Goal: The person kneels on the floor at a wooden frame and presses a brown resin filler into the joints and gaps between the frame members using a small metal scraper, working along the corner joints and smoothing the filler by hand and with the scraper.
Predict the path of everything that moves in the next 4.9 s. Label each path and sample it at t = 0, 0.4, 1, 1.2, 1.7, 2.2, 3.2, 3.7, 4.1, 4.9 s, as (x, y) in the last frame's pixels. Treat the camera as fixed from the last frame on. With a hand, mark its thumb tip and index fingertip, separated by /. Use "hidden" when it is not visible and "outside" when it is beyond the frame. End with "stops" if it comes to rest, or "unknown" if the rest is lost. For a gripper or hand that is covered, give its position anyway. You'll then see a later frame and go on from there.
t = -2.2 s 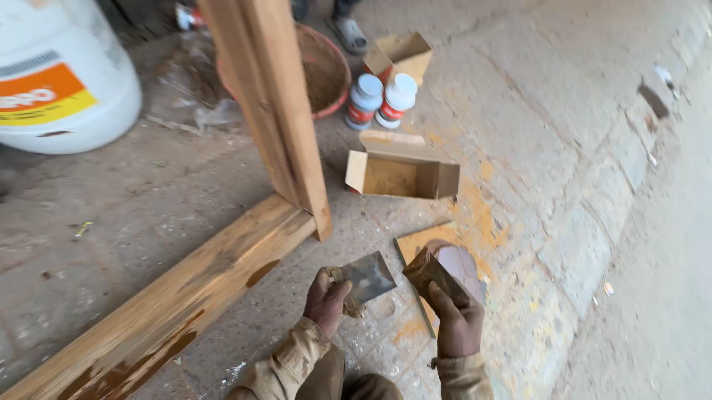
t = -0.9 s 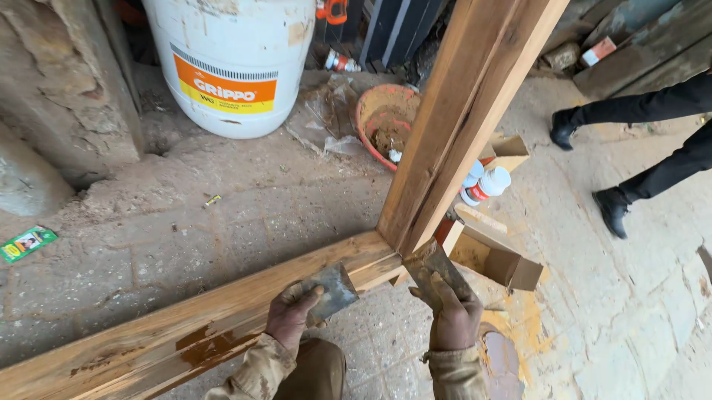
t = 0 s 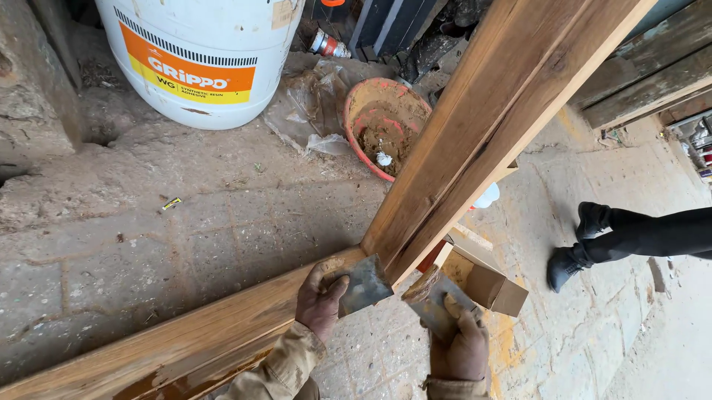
grey metal scraper blade: (363, 286) (349, 295) (306, 365) (289, 349) (272, 322) (274, 306) (359, 304) (395, 278) stops
metal scraper coated with brown filler: (437, 300) (480, 231) (438, 297) (428, 303) (414, 314) (363, 313) (326, 311) stops
left hand: (347, 279)/(344, 263) (328, 294)/(326, 280) (286, 358)/(285, 350) (263, 341)/(268, 339) (253, 305)/(251, 305) (248, 304)/(250, 301) (341, 320)/(336, 316) (252, 306)/(245, 299) (252, 311)/(244, 303) (252, 311)/(245, 302)
right hand: (454, 305)/(447, 291) (489, 234)/(488, 223) (444, 305)/(438, 289) (443, 310)/(436, 297) (430, 317)/(424, 308) (374, 303)/(379, 305) (357, 317)/(352, 315) (391, 288)/(393, 298) (391, 285)/(392, 298) (388, 287)/(390, 292)

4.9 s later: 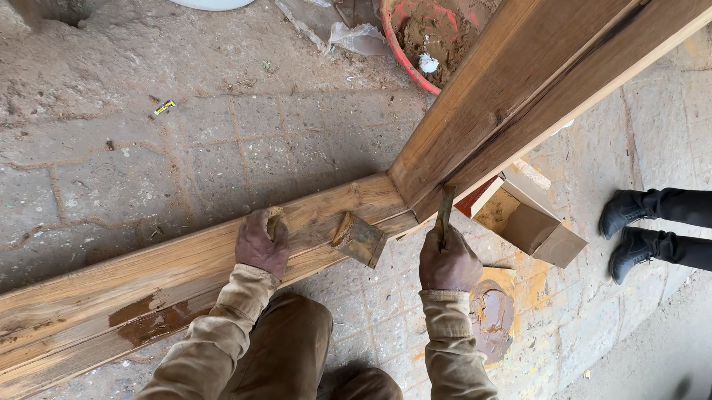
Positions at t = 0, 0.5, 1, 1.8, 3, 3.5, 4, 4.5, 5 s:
grey metal scraper blade: (445, 212) (447, 209) (431, 223) (432, 317) (415, 299) (414, 302) (415, 295) (412, 293) (405, 296)
left hand: (280, 226)/(273, 215) (279, 225)/(272, 216) (296, 216)/(295, 206) (429, 195)/(445, 174) (419, 191)/(428, 173) (398, 186)/(410, 167) (439, 169)/(426, 162) (441, 169)/(429, 163) (442, 183)/(430, 163)
right hand: (438, 226)/(439, 232) (440, 215)/(442, 215) (426, 231)/(418, 229) (427, 325)/(416, 321) (411, 308)/(401, 305) (409, 308)/(399, 306) (410, 304)/(399, 303) (408, 301)/(398, 301) (401, 300)/(398, 295)

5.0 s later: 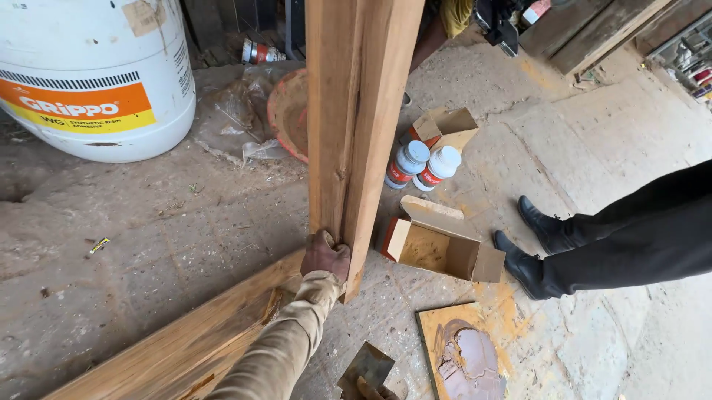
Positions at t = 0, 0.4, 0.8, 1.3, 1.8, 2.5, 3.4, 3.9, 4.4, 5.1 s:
grey metal scraper blade: (366, 369) (368, 369) (357, 362) (356, 362) (350, 359) (353, 344) (161, 316) (158, 296) (151, 294) (149, 295)
metal scraper coated with brown filler: (274, 304) (274, 304) (274, 304) (274, 304) (274, 304) (274, 304) (274, 313) (337, 300) (389, 317) (337, 298)
left hand: (341, 246)/(327, 232) (335, 233)/(325, 233) (331, 239)/(320, 235) (330, 238)/(317, 234) (333, 234)/(321, 233) (273, 260)/(272, 253) (157, 340)/(161, 342) (163, 321)/(157, 329) (159, 313)/(155, 323) (160, 317)/(150, 321)
right hand: (362, 375)/(360, 372) (363, 377)/(356, 381) (353, 372)/(347, 376) (352, 371)/(346, 375) (345, 368)/(340, 373) (345, 362)/(346, 359) (286, 319)/(298, 326) (362, 320)/(358, 307) (404, 330)/(401, 305) (355, 298)/(351, 287)

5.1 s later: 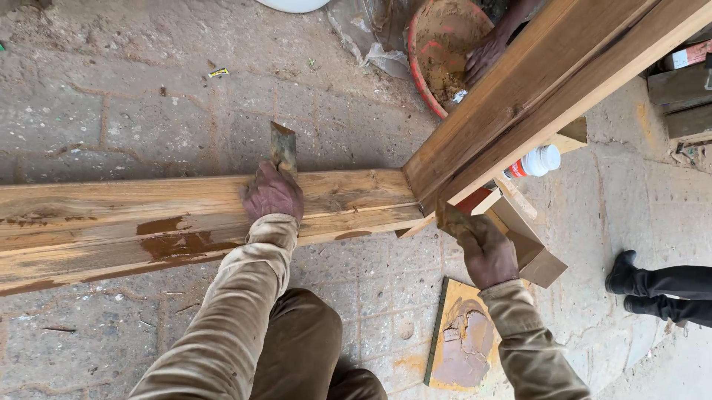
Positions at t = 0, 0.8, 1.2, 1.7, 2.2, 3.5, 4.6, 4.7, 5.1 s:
metal scraper coated with brown filler: (457, 221) (479, 169) (484, 164) (495, 169) (493, 172) (486, 155) (489, 156) (489, 154) (487, 146)
left hand: (286, 170)/(274, 171) (288, 171)/(279, 178) (286, 179)/(277, 187) (284, 175)/(274, 186) (291, 173)/(282, 184) stops
right hand: (468, 231)/(462, 221) (455, 212)/(454, 188) (459, 214)/(467, 199) (450, 222)/(459, 214) (441, 228)/(451, 223) (454, 217)/(466, 202) (447, 207)/(461, 203) (443, 208)/(456, 206) (451, 216)/(460, 209)

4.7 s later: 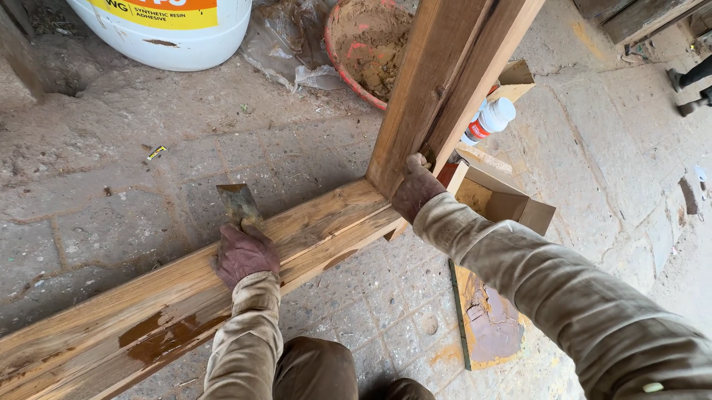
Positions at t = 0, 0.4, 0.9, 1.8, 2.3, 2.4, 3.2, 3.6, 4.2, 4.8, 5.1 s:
metal scraper coated with brown filler: (425, 162) (425, 161) (447, 158) (418, 186) (409, 202) (411, 208) (466, 151) (464, 164) (471, 177) (472, 153) (474, 152)
left hand: (247, 222)/(241, 232) (248, 223)/(244, 233) (251, 223)/(245, 232) (245, 221)/(240, 232) (243, 222)/(237, 232) (242, 223)/(237, 234) (240, 229)/(235, 243) (239, 231)/(220, 244) (234, 226)/(221, 245) (236, 229)/(221, 247) (235, 230)/(215, 247)
right hand: (411, 204)/(423, 198) (420, 211)/(427, 201) (410, 179)/(417, 184) (383, 205)/(393, 207) (378, 217)/(385, 221) (380, 220)/(387, 224) (461, 150)/(471, 132) (457, 172)/(469, 149) (472, 188)/(461, 166) (477, 154)/(467, 149) (481, 151)/(474, 143)

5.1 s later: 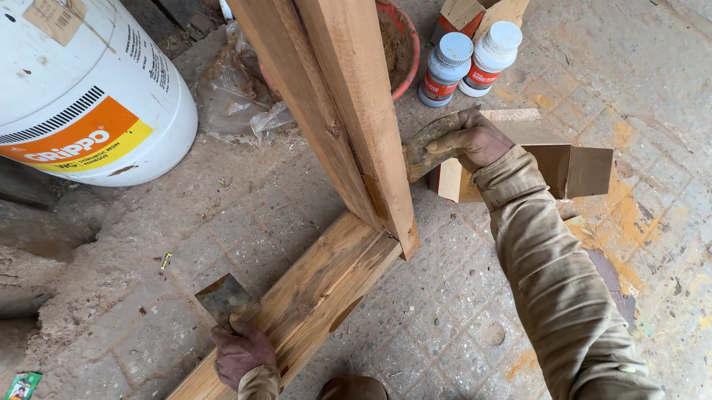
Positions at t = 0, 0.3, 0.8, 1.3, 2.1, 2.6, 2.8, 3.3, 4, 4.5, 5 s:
metal scraper coated with brown filler: (428, 150) (424, 152) (398, 245) (350, 207) (346, 180) (345, 181) (353, 165) (355, 164) hidden hidden (383, 169)
left hand: (235, 316)/(228, 334) (233, 318)/(224, 336) (228, 317)/(228, 329) (231, 314)/(227, 317) (230, 312)/(230, 319) (232, 313)/(228, 316) (234, 312)/(230, 317) (231, 312)/(234, 318) stops
right hand: (436, 146)/(425, 139) (439, 147)/(428, 136) (414, 251)/(393, 234) (384, 238)/(350, 216) (373, 210)/(351, 184) (364, 222)/(359, 197) (370, 227)/(380, 216) (357, 220)/(359, 205) (379, 229)/(382, 213) (351, 191)/(364, 188) (352, 203)/(363, 205)

